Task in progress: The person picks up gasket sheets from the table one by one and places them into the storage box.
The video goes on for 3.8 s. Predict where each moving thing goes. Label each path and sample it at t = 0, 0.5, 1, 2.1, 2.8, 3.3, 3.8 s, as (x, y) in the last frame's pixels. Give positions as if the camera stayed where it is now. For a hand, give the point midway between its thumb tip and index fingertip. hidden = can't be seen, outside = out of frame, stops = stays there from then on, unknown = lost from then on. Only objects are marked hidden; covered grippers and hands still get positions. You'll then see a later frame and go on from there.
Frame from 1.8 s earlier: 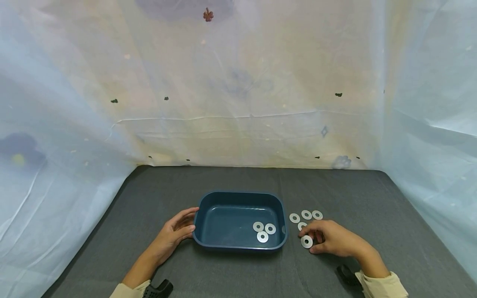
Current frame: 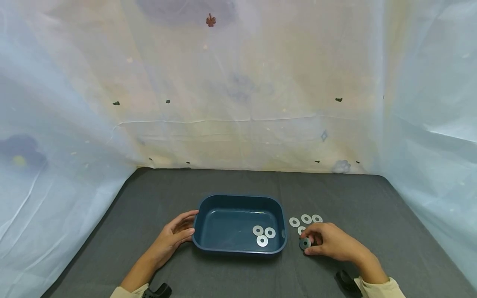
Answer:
silver metal ring gasket: (305, 243) (304, 232) (304, 230) (304, 228) (302, 225) (296, 221) (288, 220)
right hand: (300, 246) (299, 236) (299, 235) (299, 231) (297, 229) (292, 225) (283, 224)

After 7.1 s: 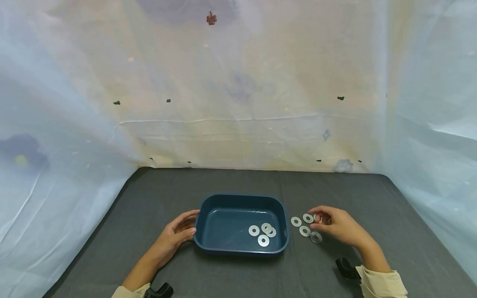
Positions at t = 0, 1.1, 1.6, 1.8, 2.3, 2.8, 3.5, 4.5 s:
silver metal ring gasket: (316, 237) (317, 235) (318, 235) (318, 235) (317, 234) (317, 229) (315, 220) (315, 217)
right hand: (307, 221) (314, 240) (311, 236) (312, 238) (312, 237) (313, 232) (309, 224) (310, 220)

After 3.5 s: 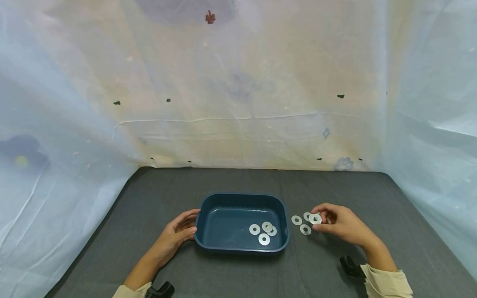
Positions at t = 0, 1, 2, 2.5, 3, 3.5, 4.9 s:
silver metal ring gasket: (315, 219) (316, 215) (315, 213) (314, 213) (313, 213) (310, 213) (289, 215)
right hand: (310, 222) (310, 219) (311, 216) (309, 216) (308, 216) (306, 217) (284, 219)

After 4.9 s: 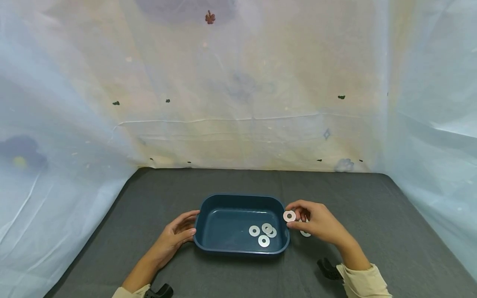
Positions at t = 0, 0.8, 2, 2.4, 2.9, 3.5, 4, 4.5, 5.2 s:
silver metal ring gasket: (289, 216) (284, 217) (250, 217) stops
right hand: (284, 220) (278, 219) (313, 214) (308, 223) (302, 234) (303, 237) stops

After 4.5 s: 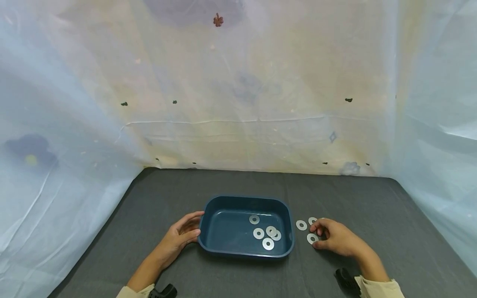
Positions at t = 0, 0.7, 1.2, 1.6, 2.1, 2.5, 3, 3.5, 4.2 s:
silver metal ring gasket: (312, 238) (316, 238) (316, 239) (315, 238) (311, 231) (309, 228) (309, 225) (309, 223) (306, 221)
right hand: (310, 243) (310, 241) (310, 243) (309, 242) (306, 234) (305, 232) (304, 229) (304, 227) (301, 225)

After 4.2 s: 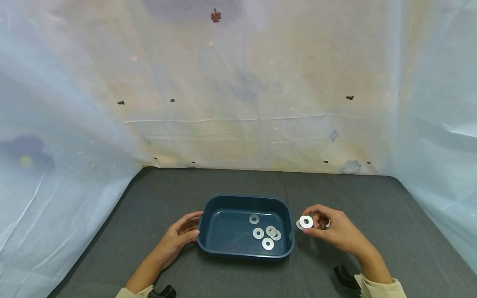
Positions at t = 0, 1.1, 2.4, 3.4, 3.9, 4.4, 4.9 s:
silver metal ring gasket: (306, 221) (291, 218) (285, 216) (276, 228) stops
right hand: (301, 225) (285, 222) (280, 219) (302, 214) (314, 215) (319, 219) (322, 224)

